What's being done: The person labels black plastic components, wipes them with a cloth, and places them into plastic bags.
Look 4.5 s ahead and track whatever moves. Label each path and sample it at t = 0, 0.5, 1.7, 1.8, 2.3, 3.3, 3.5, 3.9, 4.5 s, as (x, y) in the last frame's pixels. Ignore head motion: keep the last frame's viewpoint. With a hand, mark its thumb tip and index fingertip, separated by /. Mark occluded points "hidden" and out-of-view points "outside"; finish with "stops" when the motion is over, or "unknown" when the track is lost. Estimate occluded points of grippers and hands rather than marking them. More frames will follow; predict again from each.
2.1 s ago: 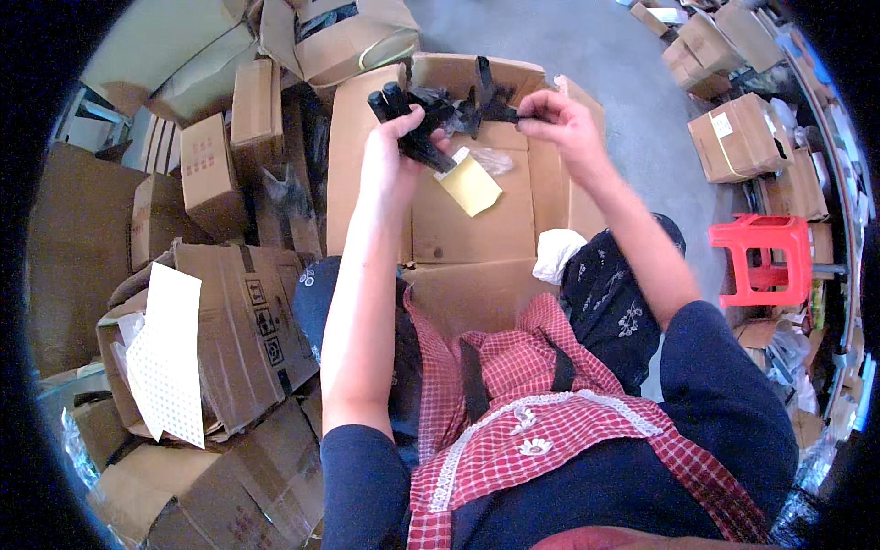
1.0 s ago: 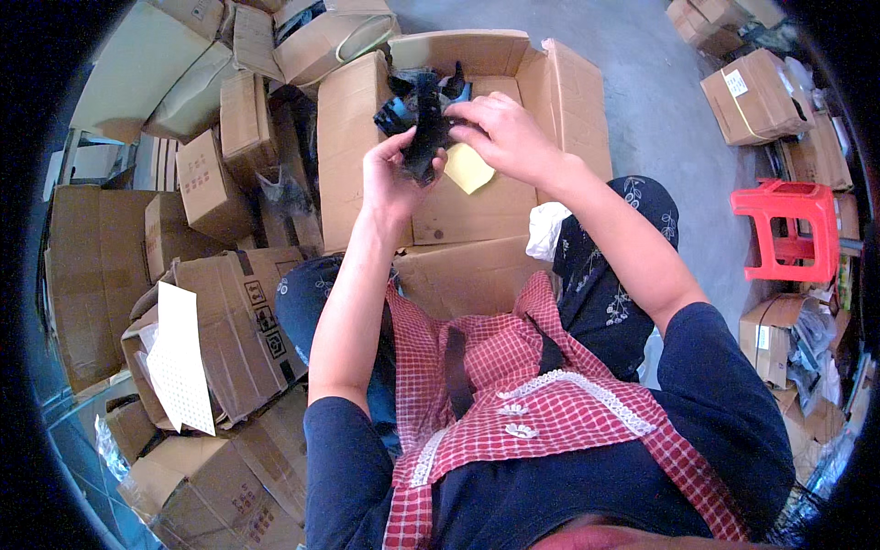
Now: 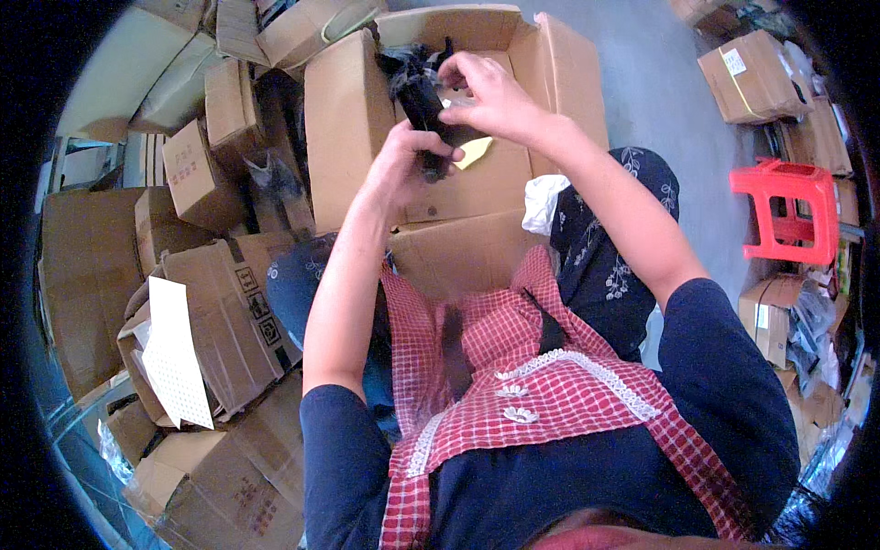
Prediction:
stack of black Y-shaped plastic parts: (429, 117) (483, 118) (572, 32) (569, 34) (564, 28) (490, 34) (472, 57) (452, 98) (419, 147)
clear plastic bag: hidden hidden (380, 66) (449, 80) (177, 205) (462, 168) (440, 160) (444, 148) (418, 166)
left hand: (445, 141)/(451, 121) (450, 119)/(468, 112) (408, 64)/(428, 55) (409, 69)/(430, 60) (338, 110)/(354, 106) (418, 137)/(435, 136) (410, 133)/(417, 130) (417, 133)/(428, 125) (402, 107)/(400, 99)
right hand: (444, 111)/(443, 76) (483, 98)/(477, 75) (585, 20)/(592, 11) (584, 23)/(592, 14) (578, 23)/(581, 20) (503, 32)/(506, 26) (488, 50)/(490, 22) (465, 94)/(454, 62) (426, 147)/(422, 131)

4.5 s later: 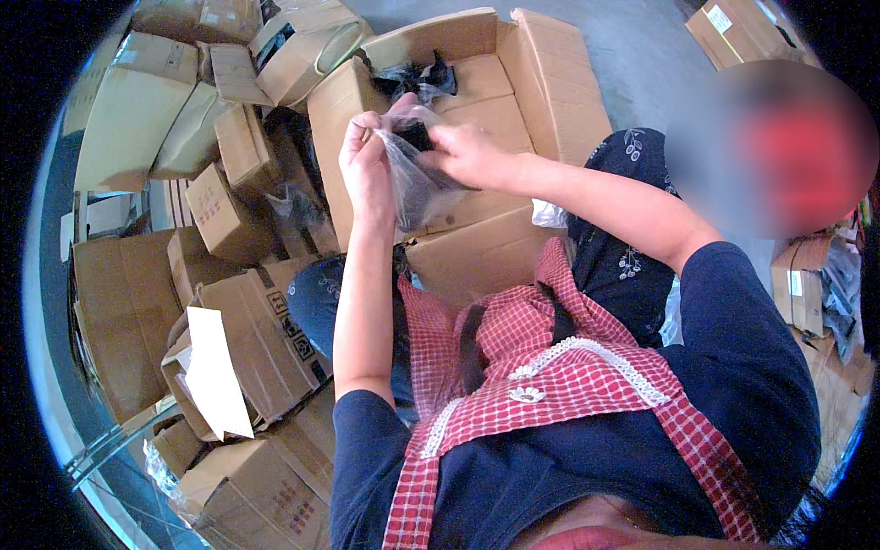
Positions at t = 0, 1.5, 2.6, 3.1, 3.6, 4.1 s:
stack of black Y-shaped plastic parts: (417, 158) (409, 130) (517, 96) (649, 154) (624, 155) hidden
clear plastic bag: (417, 176) (414, 122) (511, 74) (653, 155) (629, 160) (617, 116)
bunch of black plastic brackets: hidden hidden hidden (439, 74) (445, 84) (450, 125)
left hand: (390, 124)/(386, 117) (381, 133)/(426, 112) (423, 150)/(445, 152) (444, 113)/(431, 103) (449, 108)/(447, 90) (427, 123)/(435, 122)
right hand: (422, 157)/(417, 142) (453, 157)/(441, 123) (527, 46)/(531, 38) (665, 165)/(668, 166) (649, 171)/(650, 172) (630, 112)/(629, 99)

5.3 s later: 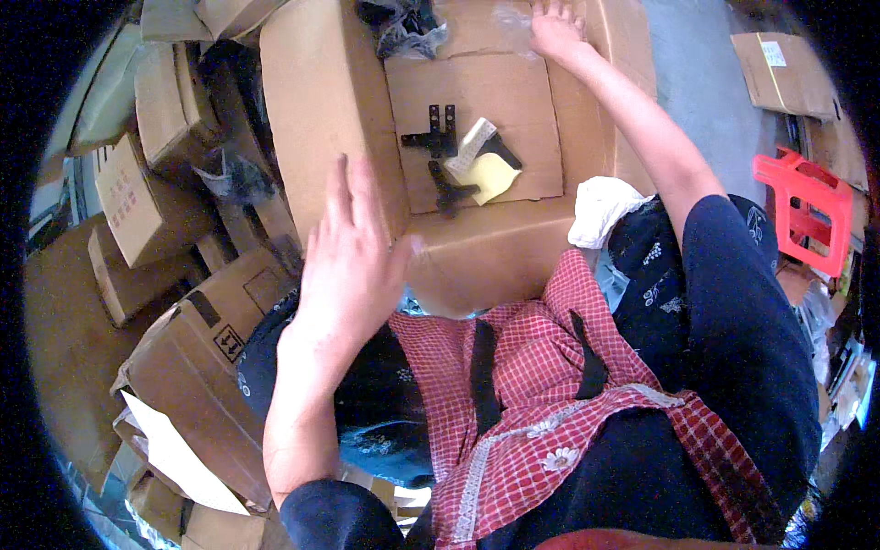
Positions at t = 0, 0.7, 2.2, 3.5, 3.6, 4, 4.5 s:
bunch of black plastic brackets: (433, 136) (417, 79) (242, 329) (592, 482) (633, 408) (706, 284) hidden
small crumpled clear plastic wrapper: (516, 25) (543, 21) stops
left hand: (403, 235)/(364, 154) (366, 217)/(338, 178) (317, 143)/(319, 118) (400, 97)/(417, 65) (404, 102)/(423, 70) (442, 79)/(447, 50) (398, 43)/(478, 58)
right hand: (530, 21)/(529, 3) (468, 77)/(456, 70) (462, 165)/(452, 163) (471, 126)/(458, 114) (447, 142)/(430, 127) (460, 121)/(452, 96) (609, 101)/(607, 64)

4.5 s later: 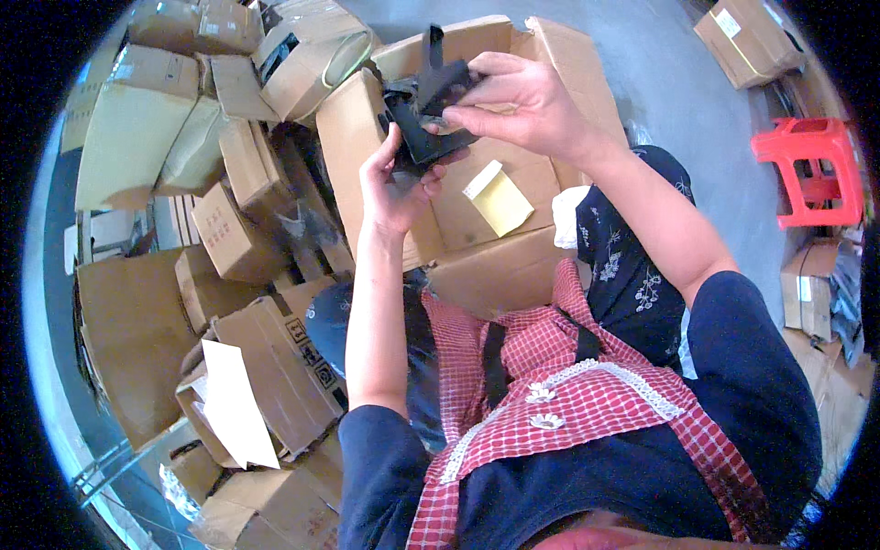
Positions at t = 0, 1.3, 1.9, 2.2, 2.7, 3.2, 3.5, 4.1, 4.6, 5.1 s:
bunch of black plastic brackets: (428, 121) (431, 141) (409, 153) (424, 134) (421, 134) (410, 136) (431, 145) (438, 144) (428, 143) (354, 141)
left hand: (390, 127)/(433, 126) (415, 134)/(431, 134) (374, 126)/(436, 155) (395, 133)/(449, 175) (347, 153)/(378, 169) (411, 160)/(408, 160) (452, 174)/(439, 170) (459, 165)/(474, 167) (449, 161)/(455, 160) (376, 150)/(383, 153)
right hand: (457, 124)/(449, 110) (449, 157)/(457, 143) (450, 164)/(429, 150) (438, 168)/(429, 131) (434, 117)/(415, 121) (427, 117)/(417, 138) (423, 144)/(420, 143) (432, 128)/(428, 120) (441, 119)/(438, 122) (489, 167)/(480, 158)

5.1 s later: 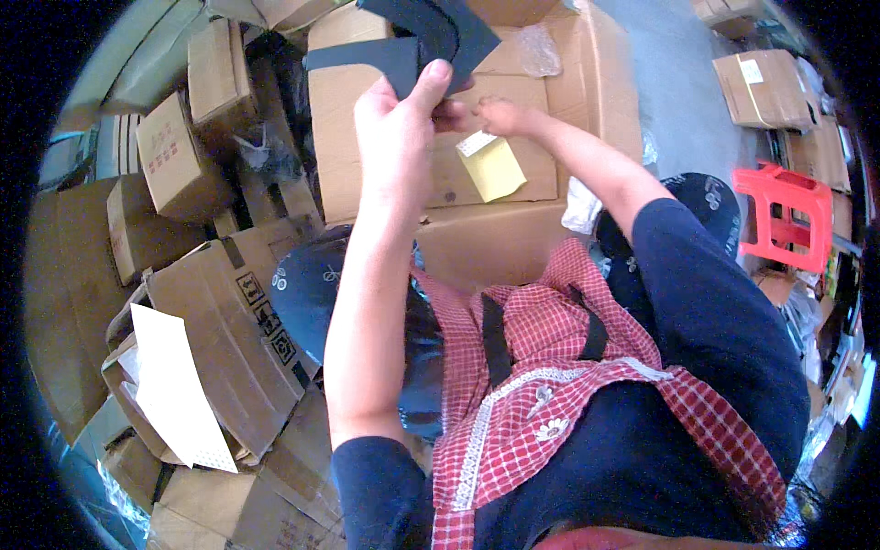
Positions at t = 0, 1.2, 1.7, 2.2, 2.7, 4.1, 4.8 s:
bunch of black plastic brackets: (417, 44) (362, 25) (408, 12) (441, 6) (448, 9) (471, 16) (471, 27)
yellow sticker sheet with white labels: (491, 165) (483, 172) (522, 167) (575, 144) (561, 145) (589, 164) (573, 169)
left hand: (446, 64)/(447, 71) (385, 32)/(394, 33) (442, 35)/(443, 34) (470, 38)/(461, 31) (470, 49)/(451, 50) (494, 50)/(490, 46) (498, 65)/(493, 60)
right hand: (485, 127)/(477, 115) (473, 148)/(464, 137) (500, 87)/(484, 64) (519, 68)/(515, 49) (507, 78)/(509, 69) (522, 21)/(519, 33) (511, 34)/(522, 22)

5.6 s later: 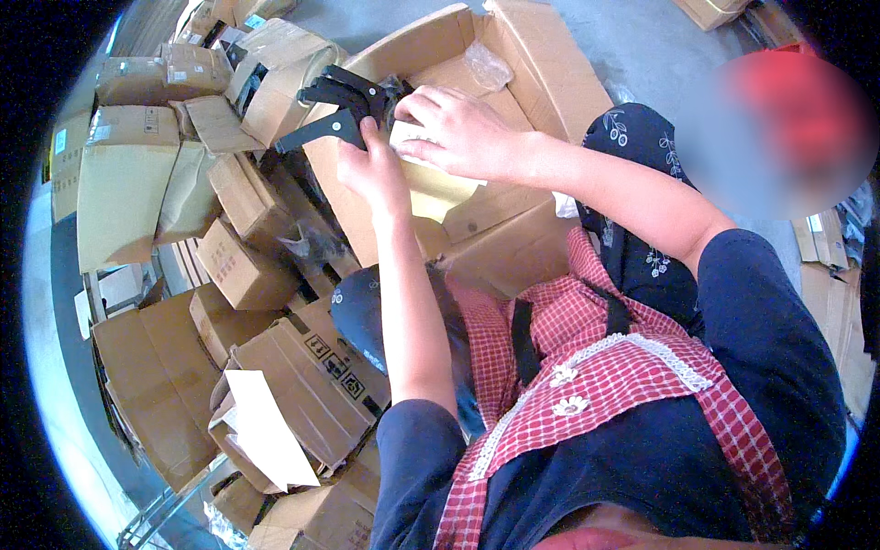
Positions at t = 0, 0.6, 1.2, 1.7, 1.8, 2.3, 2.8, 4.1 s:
bunch of black plastic brackets: (342, 109) (345, 106) (305, 133) (305, 124) (307, 123) (306, 126) (324, 121) (358, 113)
yellow sticker sheet with white labels: (437, 176) (439, 178) (405, 169) (412, 180) (412, 183) (416, 188) (426, 203) (443, 194)
left hand: (367, 120)/(366, 113) (373, 117)/(374, 112) (330, 134)/(334, 130) (332, 128)/(333, 123) (336, 127)/(337, 120) (333, 131)/(332, 126) (351, 123)/(357, 123) (382, 123)/(383, 120)
right hand: (406, 146)/(407, 116) (413, 161)/(402, 128) (408, 176)/(397, 118) (413, 175)/(408, 140) (410, 179)/(406, 145) (401, 169)/(413, 151) (401, 190)/(414, 160) (412, 141)/(412, 131)

